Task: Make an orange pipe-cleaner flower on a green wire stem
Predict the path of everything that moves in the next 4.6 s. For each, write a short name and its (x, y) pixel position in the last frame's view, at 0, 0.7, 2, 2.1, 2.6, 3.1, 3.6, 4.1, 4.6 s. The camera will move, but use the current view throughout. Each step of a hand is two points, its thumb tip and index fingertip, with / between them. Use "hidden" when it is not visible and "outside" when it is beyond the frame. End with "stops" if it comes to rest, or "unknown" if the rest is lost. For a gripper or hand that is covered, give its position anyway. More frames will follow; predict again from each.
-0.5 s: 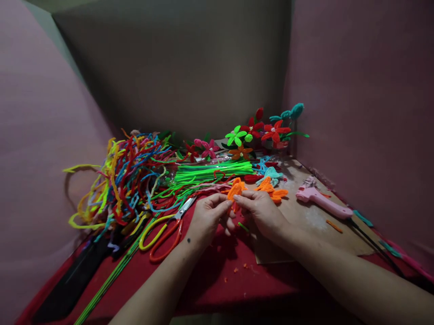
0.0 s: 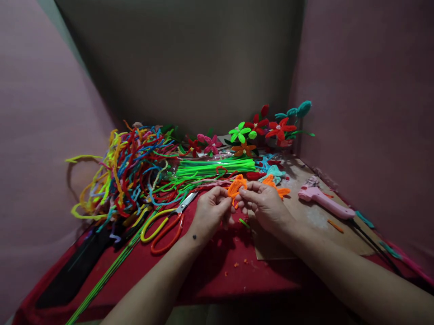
left hand: (235, 197)/(232, 198) (234, 200)/(230, 201) (239, 203)/(237, 209) (239, 203)/(237, 211) (243, 206)/(238, 211) (243, 212)/(236, 218) (245, 212)/(237, 219) (240, 203)/(233, 212) (230, 197)/(229, 197)
right hand: (239, 190)/(242, 193) (237, 199)/(240, 205) (242, 186)/(243, 191) (242, 186)/(244, 191) (240, 189)/(244, 195) (242, 193)/(248, 191) (240, 192)/(247, 191) (235, 200)/(234, 204) (232, 201)/(241, 210)

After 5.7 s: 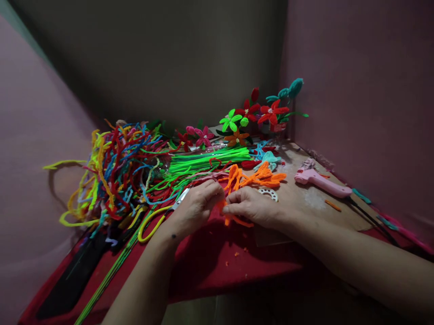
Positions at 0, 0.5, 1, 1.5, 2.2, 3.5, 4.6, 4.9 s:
orange pipe-cleaner flower with looped petals: (229, 191) (230, 188) (236, 177) (236, 176) (238, 176) (236, 184) (235, 190) (233, 192)
left hand: (224, 198)/(223, 207) (226, 199)/(221, 197) (240, 194)/(239, 198) (237, 191)/(234, 193) (241, 191)/(236, 197) (234, 189)/(233, 190) (227, 188)/(226, 193) (224, 187)/(224, 195)
right hand: (223, 213)/(235, 217) (223, 199)/(231, 209) (231, 181)/(234, 188) (232, 182)/(230, 182) (232, 182)/(232, 186) (230, 199)/(239, 204) (229, 212)/(235, 215) (226, 209)/(232, 213)

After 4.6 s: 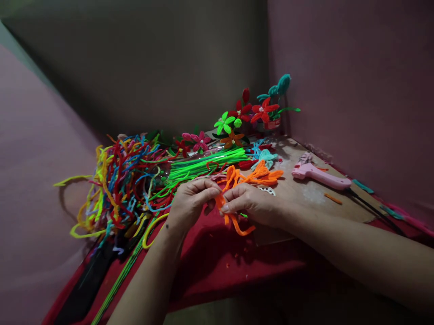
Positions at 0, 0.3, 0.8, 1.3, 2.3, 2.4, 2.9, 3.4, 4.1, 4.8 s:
orange pipe-cleaner flower with looped petals: (228, 191) (227, 193) (229, 189) (230, 184) (225, 185) (225, 185) (228, 184) (231, 181) (230, 182) (225, 184)
left hand: (221, 189)/(220, 194) (218, 189)/(219, 197) (223, 193)/(223, 199) (227, 195)/(223, 192) (227, 193)/(228, 194) (229, 194)/(229, 194) (229, 197)/(228, 198) (229, 193)/(228, 194) (231, 193)/(227, 196) (223, 192)/(216, 186)
right hand: (223, 213)/(229, 216) (221, 210)/(227, 214) (222, 209)/(233, 211) (223, 191)/(231, 197) (222, 190)/(225, 192) (222, 188)/(226, 190) (227, 191)/(229, 194) (229, 195)/(231, 197) (228, 198)/(233, 199) (223, 196)/(222, 194)

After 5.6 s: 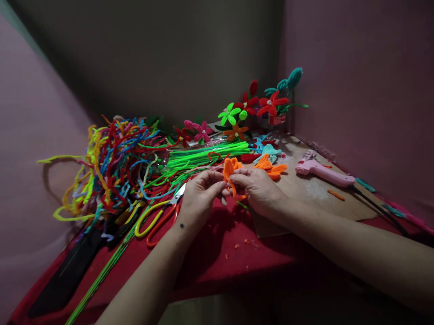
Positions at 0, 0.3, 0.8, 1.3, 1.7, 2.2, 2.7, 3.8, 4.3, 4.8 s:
left hand: (230, 181)/(225, 179) (225, 185)/(218, 172) (224, 178)/(225, 170) (222, 181)/(222, 185) (224, 178)/(221, 187) (226, 177)/(224, 181) (228, 178)/(226, 185) (227, 182)/(224, 185) (227, 180)/(224, 188) (225, 174)/(226, 180)
right hand: (229, 181)/(228, 183) (228, 183)/(232, 188) (229, 191)/(233, 195) (228, 192)/(229, 196) (228, 191)/(230, 194) (230, 192)/(233, 193) (227, 190)/(231, 190) (225, 186)/(232, 188) (225, 188)/(232, 190) (227, 194)/(231, 197)

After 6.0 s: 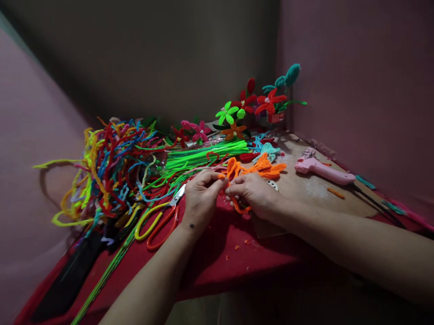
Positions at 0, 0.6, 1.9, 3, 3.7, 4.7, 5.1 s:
left hand: (225, 179)/(227, 181) (226, 180)/(219, 193) (229, 184)/(226, 187) (231, 184)/(231, 192) (228, 183)/(228, 189) (237, 185)/(235, 188) (232, 179)/(231, 183)
right hand: (227, 194)/(229, 197) (234, 190)/(235, 189) (232, 186)/(236, 184) (229, 181)/(226, 183) (232, 179)/(241, 181) (237, 170)/(235, 173) (232, 174)/(230, 176)

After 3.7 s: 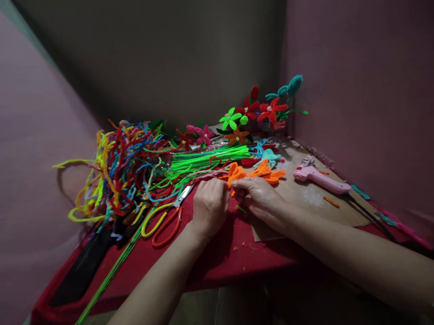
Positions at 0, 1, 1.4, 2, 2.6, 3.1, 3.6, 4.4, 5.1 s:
left hand: (229, 188)/(228, 193) (237, 192)/(235, 194) (233, 185)/(231, 189) (237, 190)/(232, 205) (228, 172)/(227, 176) (228, 178)/(229, 180) unknown
right hand: (233, 185)/(241, 187) (237, 177)/(235, 180) (233, 181)/(231, 182) (232, 179)/(233, 187) (235, 176)/(236, 187) (220, 220)/(224, 225) (219, 226)/(224, 229) (219, 226)/(228, 234) (221, 224)/(223, 232)

